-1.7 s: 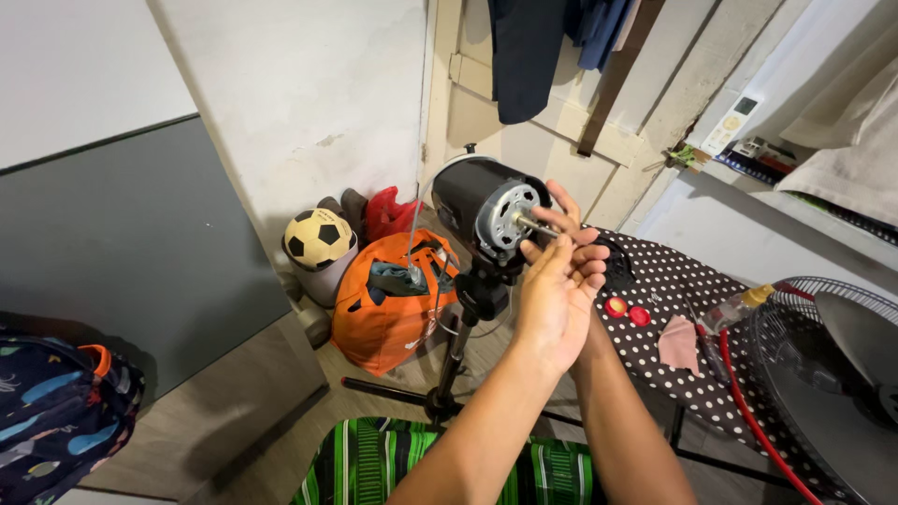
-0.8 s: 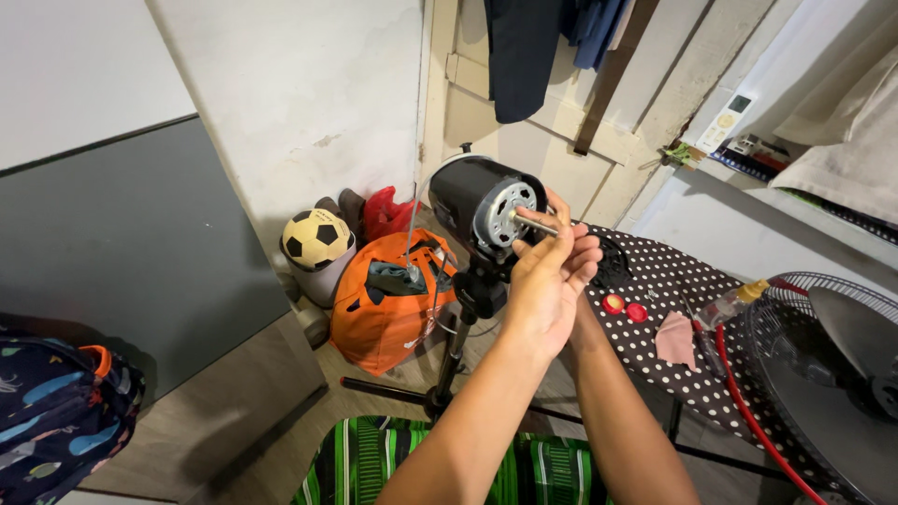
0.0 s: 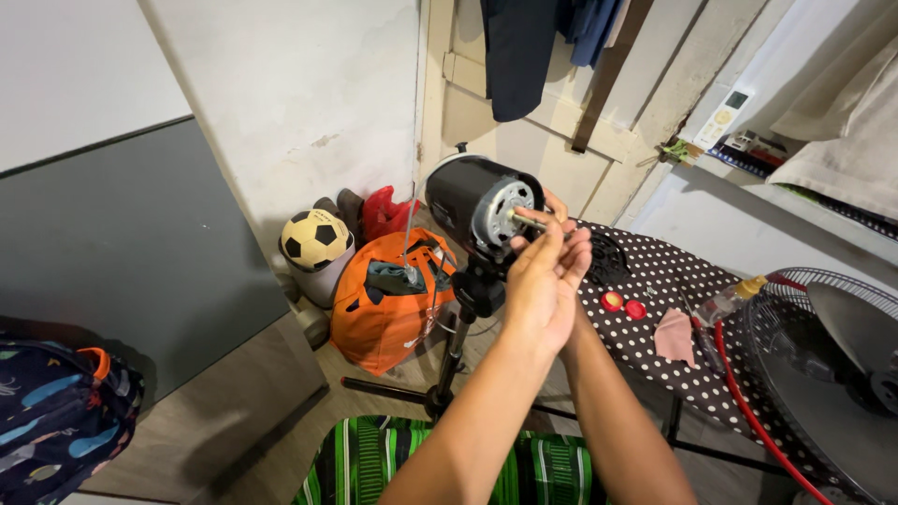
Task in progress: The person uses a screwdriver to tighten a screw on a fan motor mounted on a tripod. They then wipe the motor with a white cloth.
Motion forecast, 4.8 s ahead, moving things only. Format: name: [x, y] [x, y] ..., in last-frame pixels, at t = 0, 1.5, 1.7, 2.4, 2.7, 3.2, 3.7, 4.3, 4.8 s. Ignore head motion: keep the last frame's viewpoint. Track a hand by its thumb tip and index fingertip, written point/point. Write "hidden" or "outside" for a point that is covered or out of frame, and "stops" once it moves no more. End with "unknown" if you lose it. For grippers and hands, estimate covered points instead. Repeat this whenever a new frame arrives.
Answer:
left hand: [551, 229]/[571, 226] [556, 224]/[562, 226] [547, 235]/[552, 223] [544, 225]/[557, 226] [485, 210]/[476, 195] [490, 212]/[495, 169] stops
right hand: [573, 251]/[574, 229] [562, 251]/[559, 230] [568, 249]/[566, 230] [502, 246]/[520, 215] [495, 251]/[516, 213] [496, 247]/[514, 208] [526, 245]/[532, 210] [537, 233]/[534, 206] [539, 243]/[518, 210]

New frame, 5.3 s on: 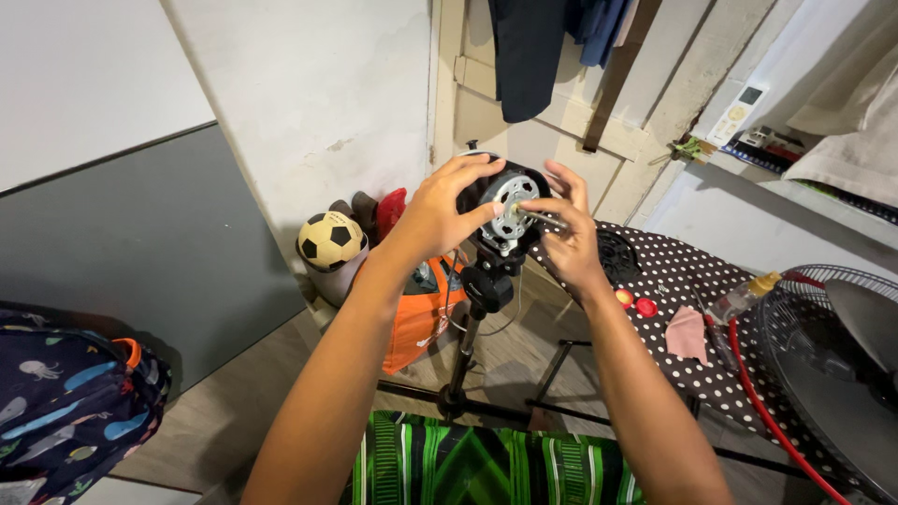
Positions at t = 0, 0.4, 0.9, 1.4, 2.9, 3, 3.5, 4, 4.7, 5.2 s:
left hand: [499, 208]/[500, 166] [494, 200]/[499, 167] [490, 184]/[499, 166] [486, 172]/[499, 166] [487, 170]/[500, 165] [487, 169]/[500, 165] [485, 174]/[498, 168] [485, 175]/[496, 166] [484, 176]/[495, 163] [489, 181]/[496, 165]
right hand: [550, 237]/[525, 208] [550, 239]/[525, 206] [524, 271]/[530, 234] [531, 264]/[523, 207] [511, 268]/[532, 206] [504, 269]/[523, 217] [545, 242]/[527, 207] [526, 213]/[516, 202] [511, 245]/[513, 216] [557, 247]/[600, 218]

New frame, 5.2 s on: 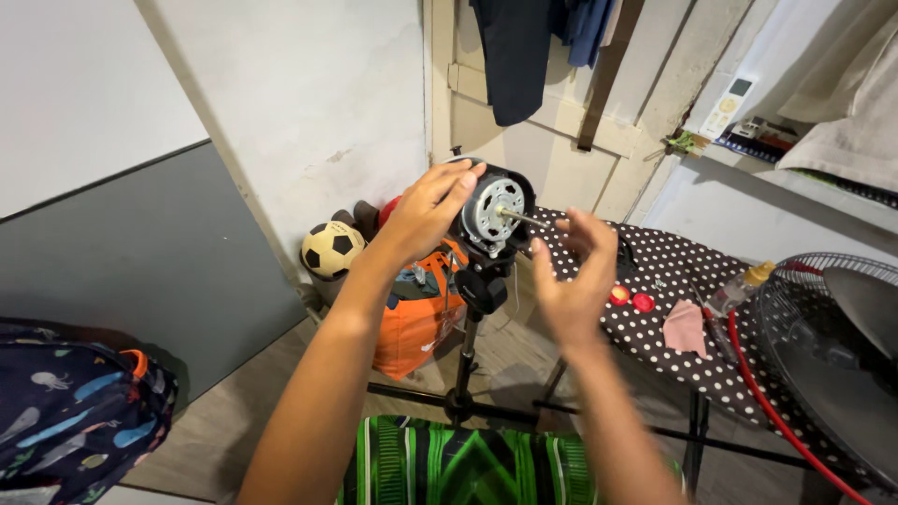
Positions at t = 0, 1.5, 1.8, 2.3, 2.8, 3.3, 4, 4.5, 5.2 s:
left hand: [470, 182]/[478, 167] [485, 233]/[490, 163] stops
right hand: [540, 243]/[579, 212] [547, 221]/[532, 190] [519, 220]/[538, 172] [533, 220]/[557, 170] [522, 226]/[551, 176] [530, 215]/[546, 181] [533, 216]/[553, 178] [550, 236]/[512, 181] [541, 208]/[552, 177]

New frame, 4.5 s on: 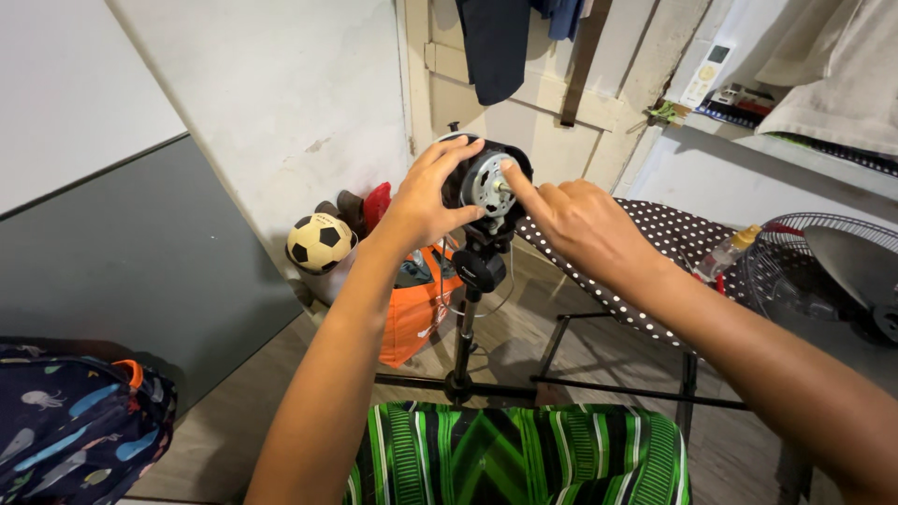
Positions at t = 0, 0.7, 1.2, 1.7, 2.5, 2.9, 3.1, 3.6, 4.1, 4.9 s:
small red jar of grease: hidden hidden hidden [616, 267] [591, 306] [566, 298] [566, 298] [566, 294] [585, 283] [628, 265]
left hand: [481, 216]/[482, 145] [480, 218]/[484, 146] [482, 218]/[486, 144] [498, 247]/[451, 191] [573, 316]/[579, 291] [550, 307]/[559, 279] [551, 310]/[557, 279] [560, 315]/[557, 275] [580, 304]/[570, 270] [524, 278]/[509, 255]
right hand: [552, 211]/[511, 158] [540, 184]/[549, 152] [532, 199]/[560, 128] [604, 280]/[644, 230] [595, 332]/[642, 263] [572, 328]/[580, 294] [581, 322]/[578, 297] [594, 341]/[573, 306] [605, 312]/[616, 262] [614, 272]/[646, 230]

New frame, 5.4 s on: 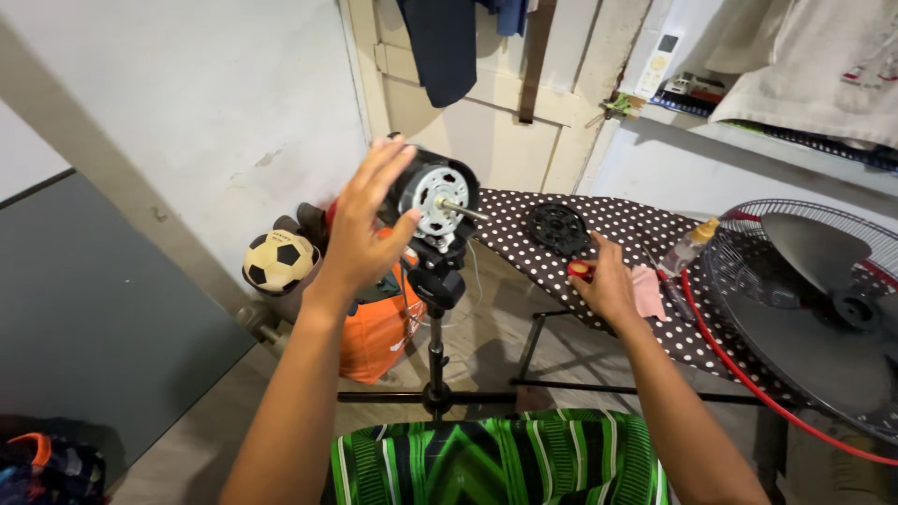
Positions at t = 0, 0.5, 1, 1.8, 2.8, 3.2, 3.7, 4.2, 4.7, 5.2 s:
left hand: [415, 212]/[410, 152] [424, 229]/[423, 158] stops
right hand: [573, 280]/[597, 232] [485, 239]/[494, 195] [463, 226]/[460, 198] [470, 227]/[465, 198] [470, 225]/[459, 199] [474, 225]/[472, 196] [492, 222]/[539, 178] [477, 235]/[479, 189] [477, 224]/[465, 199] [474, 237]/[458, 199]

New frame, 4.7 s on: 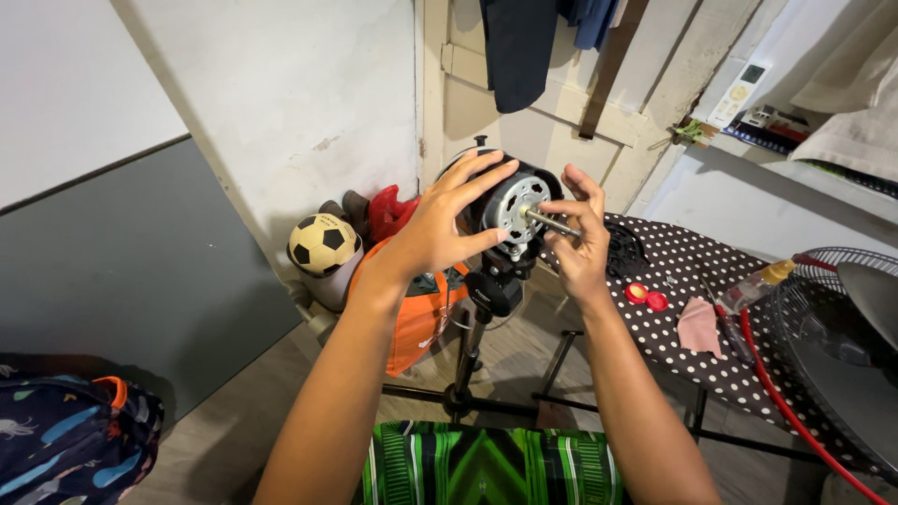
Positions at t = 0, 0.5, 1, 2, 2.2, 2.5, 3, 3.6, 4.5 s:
right hand: [549, 236]/[542, 210] [543, 249]/[534, 209] [554, 237]/[543, 207] [574, 240]/[610, 194] [574, 241]/[612, 203] [573, 240]/[622, 200] [569, 244]/[628, 192] [547, 240]/[533, 212] [558, 243]/[537, 211]

